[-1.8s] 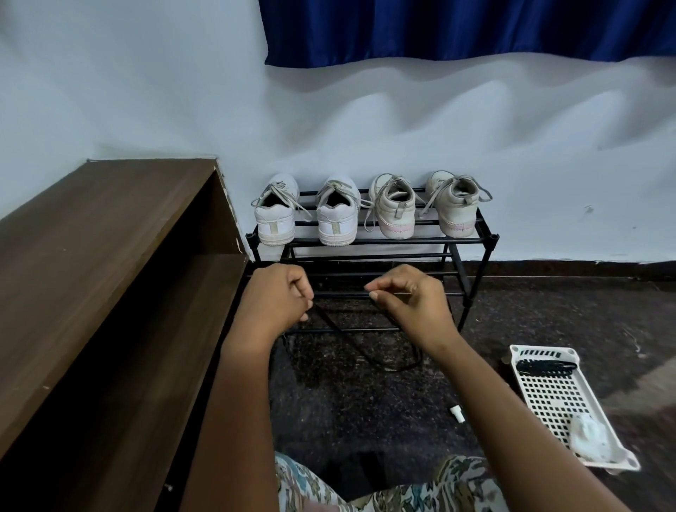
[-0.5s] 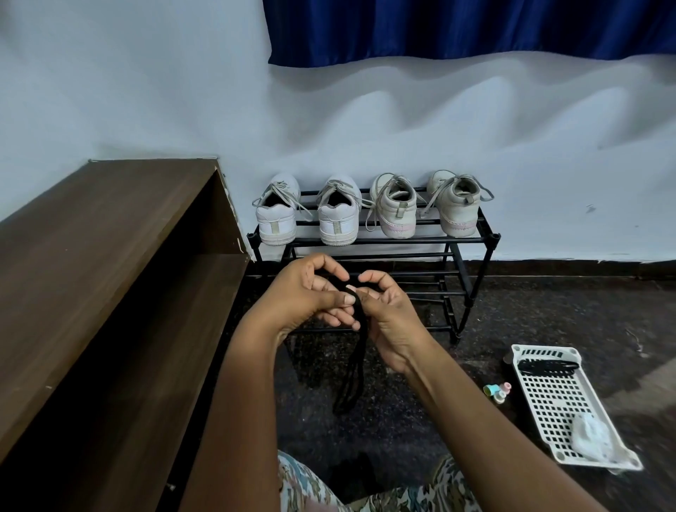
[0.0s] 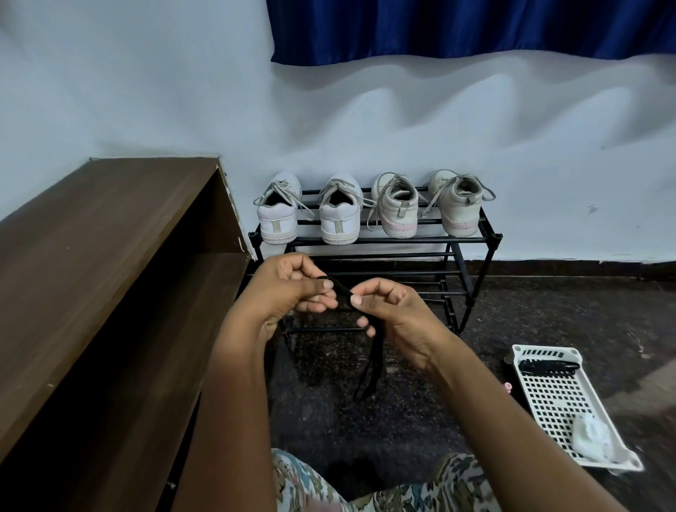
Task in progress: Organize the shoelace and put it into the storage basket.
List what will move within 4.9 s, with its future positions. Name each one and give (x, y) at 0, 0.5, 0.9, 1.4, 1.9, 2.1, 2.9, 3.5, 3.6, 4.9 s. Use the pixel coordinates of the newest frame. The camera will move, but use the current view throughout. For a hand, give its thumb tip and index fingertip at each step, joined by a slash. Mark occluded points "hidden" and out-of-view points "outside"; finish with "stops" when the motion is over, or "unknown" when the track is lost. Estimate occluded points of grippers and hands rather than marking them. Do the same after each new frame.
black shoelace: (376, 343) (362, 294) (353, 280) (350, 293) (336, 355) (336, 365) (344, 333) (366, 327) (368, 321) (498, 360)
left hand: (332, 288)/(325, 284) (295, 294)/(289, 290) (271, 257)/(268, 258) (275, 269)/(274, 273) (304, 310)/(305, 312) (316, 319)/(322, 316) (346, 326)/(338, 315) (340, 303)/(339, 300) (342, 296)/(340, 293) (472, 357)/(471, 356)
right hand: (349, 300)/(349, 295) (413, 300)/(411, 296) (431, 290)/(429, 286) (419, 296)/(419, 303) (371, 314)/(362, 319) (353, 324)/(344, 326) (356, 321)/(346, 293) (352, 295)/(342, 281) (358, 285)/(343, 286) (527, 367)/(527, 362)

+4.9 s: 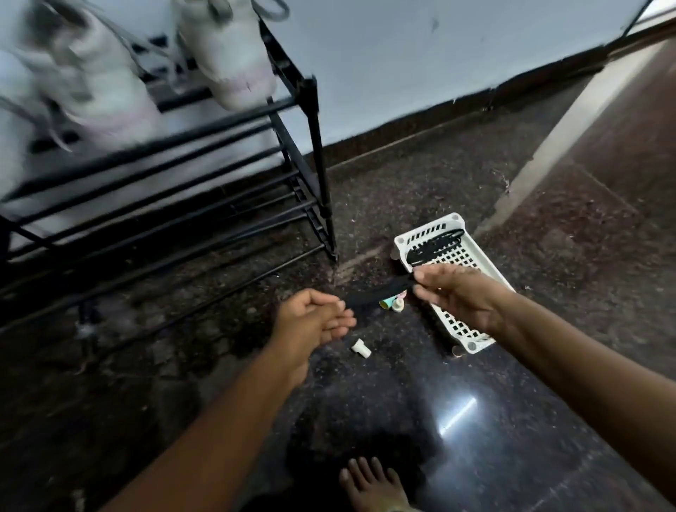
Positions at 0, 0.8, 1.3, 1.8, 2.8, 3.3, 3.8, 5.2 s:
black shoelace: (378, 292) (447, 260) stops
small white plastic cap: (361, 348) hidden hidden hidden hidden (366, 340) (427, 279) (441, 283)
small white plastic cap: (398, 304) hidden hidden hidden (397, 305) (399, 313) (454, 279) (455, 275)
left hand: (342, 304)/(340, 305) (429, 267)/(428, 266) (427, 266)/(421, 263) (419, 261)/(416, 262) (366, 357)/(371, 353) (361, 352)/(365, 340) (427, 281)/(427, 267) (390, 300)/(383, 291)
right hand: (416, 278)/(415, 274) (469, 249)/(470, 248) (469, 252)/(468, 249) (469, 255)/(464, 252) (399, 300)/(401, 292) (399, 306)/(401, 295) (459, 281)/(462, 277) (397, 291)/(395, 286)

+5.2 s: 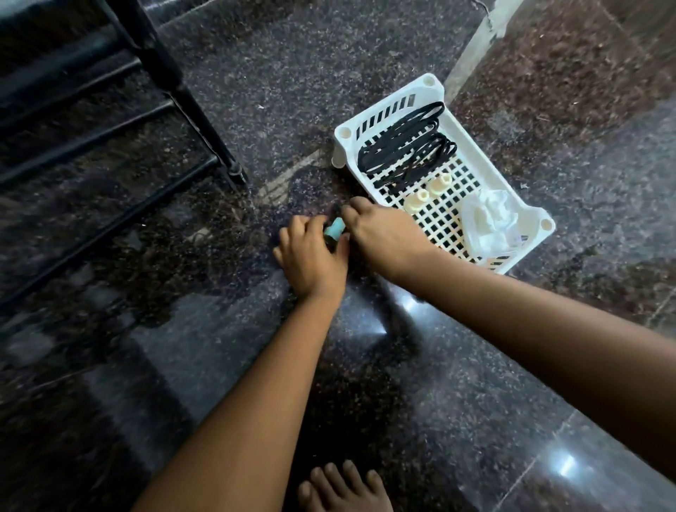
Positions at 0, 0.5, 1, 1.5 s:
small turquoise plastic cap: (334, 229) (311, 276) (407, 265) (441, 240)
left hand: (339, 235)/(327, 222) (309, 280)/(304, 260) (411, 270)/(406, 252) (449, 244)/(434, 230)
right hand: (349, 221)/(346, 213) (361, 252)/(350, 243) (462, 215)/(455, 210) (456, 220)/(458, 217)

